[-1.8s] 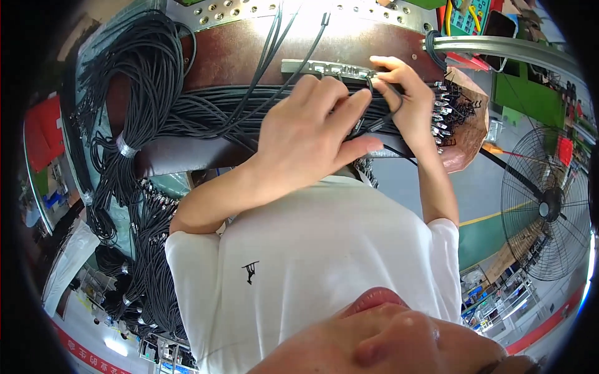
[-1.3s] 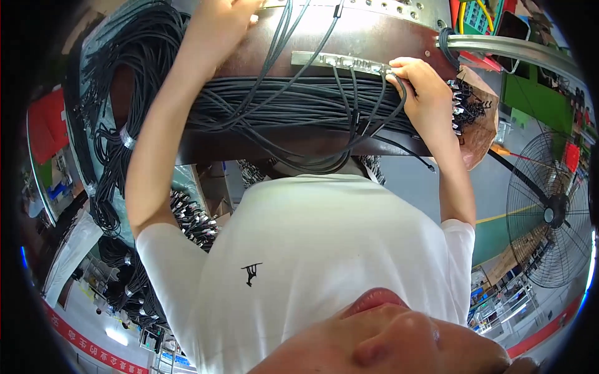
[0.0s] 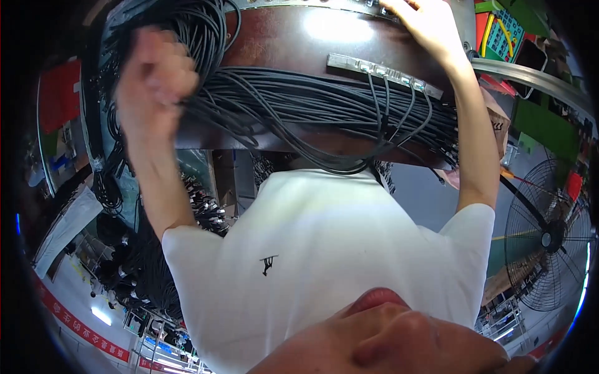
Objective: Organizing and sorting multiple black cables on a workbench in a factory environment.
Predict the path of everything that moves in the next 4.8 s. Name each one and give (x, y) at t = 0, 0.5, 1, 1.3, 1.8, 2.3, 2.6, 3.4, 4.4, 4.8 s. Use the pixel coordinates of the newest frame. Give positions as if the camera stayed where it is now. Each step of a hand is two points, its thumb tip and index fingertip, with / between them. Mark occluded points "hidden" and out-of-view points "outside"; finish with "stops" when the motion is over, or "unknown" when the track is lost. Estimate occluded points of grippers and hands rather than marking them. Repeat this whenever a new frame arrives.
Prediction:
slotted metal fixture bar: (386, 74) (375, 65) hidden hidden hidden hidden hidden hidden hidden hidden
slotted metal fixture bar: (360, 6) (371, 16) (371, 16) (371, 16) (371, 16) (371, 16) (371, 16) (371, 16) (371, 16) (381, 23)
small bunch of black cables: (342, 165) (351, 163) (326, 59) (344, 60) (345, 64) (314, 58) stops
small bunch of black cables: hidden hidden hidden hidden hidden hidden hidden hidden (410, 114) (407, 129)
left hand: (149, 30)/(152, 53) (345, 84)/(354, 96) outside outside outside (248, 149)/(247, 143) (248, 142)/(247, 135) (312, 191)/(332, 163) (426, 127)/(397, 120) (445, 120)/(441, 132)
right hand: outside (386, 72)/(382, 53) outside outside outside (414, 169)/(419, 156) (410, 154)/(416, 140) (487, 122)/(490, 108) (410, 161)/(412, 144) (410, 41)/(416, 32)

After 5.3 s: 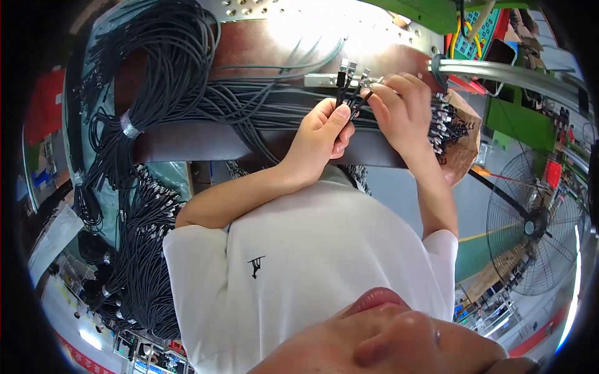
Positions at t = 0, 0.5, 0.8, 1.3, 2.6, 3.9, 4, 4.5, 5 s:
small bunch of black cables: (285, 70) (285, 70) (285, 70) (285, 70) (285, 70) (301, 64) (303, 62) (317, 76) hidden
small bunch of black cables: (332, 131) (328, 151) (329, 160) (330, 159) (344, 166) (328, 162) stops
left hand: (344, 105)/(352, 116) (326, 109)/(341, 121) (338, 118)/(349, 131) (345, 111)/(358, 131) (378, 128)/(391, 154) outside outside outside/(369, 16) (112, 44)/(148, 45)
right hand: (375, 92)/(377, 81) (353, 91)/(346, 81) (373, 90)/(370, 82) (369, 92)/(362, 81) (394, 93)/(394, 80) (398, 91)/(401, 88) (400, 75)/(394, 65) outside (373, 41)/(378, 27)

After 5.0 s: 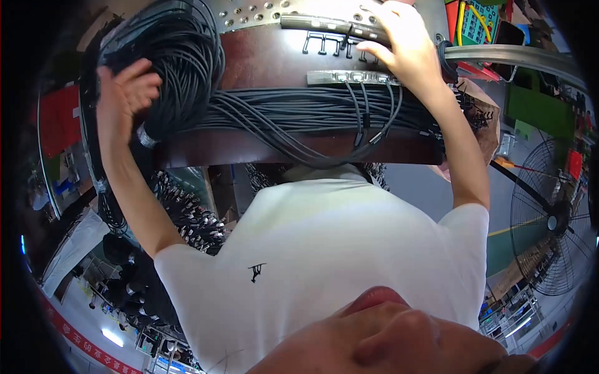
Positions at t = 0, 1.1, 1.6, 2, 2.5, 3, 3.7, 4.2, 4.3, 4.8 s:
small bunch of black cables: (332, 161) (308, 64) (313, 69) (314, 66) (302, 67) stops
black branched plastic runner: (342, 45) (342, 45) (342, 45) (342, 45) (342, 45) (342, 45) (342, 45) (367, 57) (392, 56) hidden
left hand: (117, 68)/(151, 65) outside outside outside (261, 46)/(263, 30) (241, 154)/(239, 150) (252, 155)/(250, 145) (326, 116)/(321, 79) (321, 109)/(320, 82) (381, 152)/(363, 135)
right hand: (368, 36)/(372, 21) outside outside outside (423, 36)/(424, 21) (401, 160)/(403, 150) (406, 158)/(409, 151) (388, 70)/(401, 56) (423, 78)/(429, 70) (363, 39)/(363, 24)

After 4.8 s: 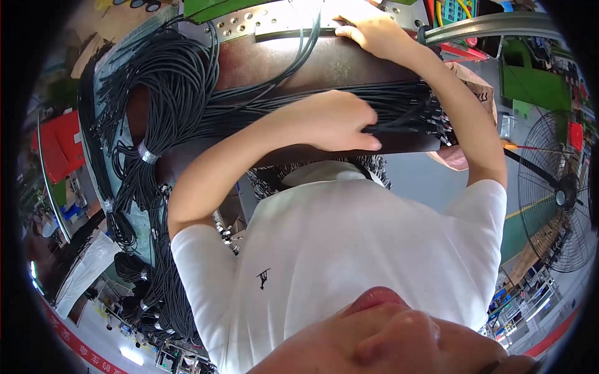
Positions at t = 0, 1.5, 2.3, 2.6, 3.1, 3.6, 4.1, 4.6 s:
slotted metal fixture bar: (314, 31) (335, 61) (337, 65) (337, 66) (333, 68) (335, 68) (336, 67) (347, 66)
small bunch of black cables: (379, 123) (327, 148) (326, 155) (331, 159) (336, 158) (360, 146) (332, 166) (326, 168)
left hand: (374, 144)/(355, 129) (320, 99)/(343, 114) (323, 86)/(343, 100) (310, 89)/(338, 101) (365, 77)/(369, 113) (356, 164)/(364, 120) (249, 19)/(258, 16) outside
right hand: (343, 35)/(341, 21) (333, 66)/(330, 59) (347, 69)/(342, 59) (386, 67)/(377, 53) (371, 74)/(362, 59) (381, 69)/(379, 63) (385, 71)/(377, 66) outside

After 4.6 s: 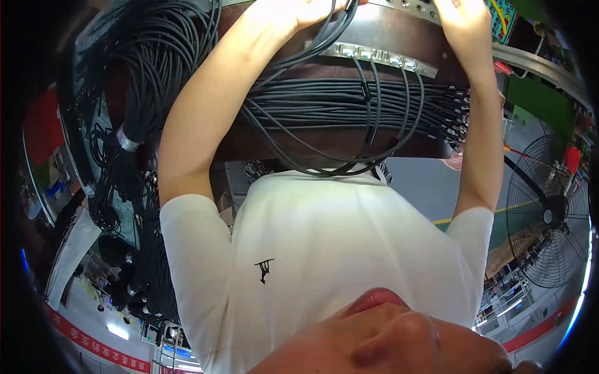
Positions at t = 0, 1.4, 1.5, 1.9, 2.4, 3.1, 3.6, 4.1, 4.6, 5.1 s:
slotted metal fixture bar: (374, 56) (356, 52) (348, 5) hidden hidden hidden hidden hidden hidden hidden
small bunch of black cables: (337, 168) (341, 160) (365, 134) (299, 49) (314, 49) (307, 55) stops
black branched plastic runner: hidden (353, 16) (353, 16) (353, 16) (353, 16) (353, 16) (353, 16) (353, 16) (353, 16) (437, 62)
left hand: outside (338, 73)/(345, 87) (375, 74)/(383, 95) outside outside outside (228, 154)/(226, 147) (231, 141)/(229, 134) (296, 186)/(298, 155) (272, 110)/(266, 67)
right hand: outside (375, 56)/(369, 37) (375, 15)/outside outside outside outside (405, 144)/(405, 133) (410, 136)/(406, 131) (408, 147)/(405, 137) (461, 72)/(461, 64)

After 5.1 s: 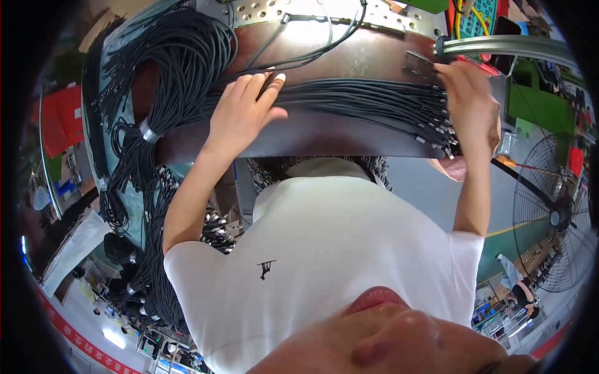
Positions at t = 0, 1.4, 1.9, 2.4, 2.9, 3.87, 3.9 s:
slotted metal fixture bar: (344, 22) (344, 22) (365, 72) stops
small bunch of black cables: hidden (362, 122) (344, 135) (325, 156) (341, 160) stops
left hand: (282, 114)/(278, 75) (384, 118)/(391, 122) (350, 101)/(368, 112) (326, 101)/(344, 111) (359, 119)/(370, 135) (341, 91)/(365, 115) (343, 92)/(366, 115)
right hand: (447, 76)/(446, 67) (422, 75)/(400, 66) (386, 72)/(379, 56) (366, 91)/(356, 75) (387, 76)/(377, 62) (373, 80)/(377, 72) (372, 79)/(378, 71)

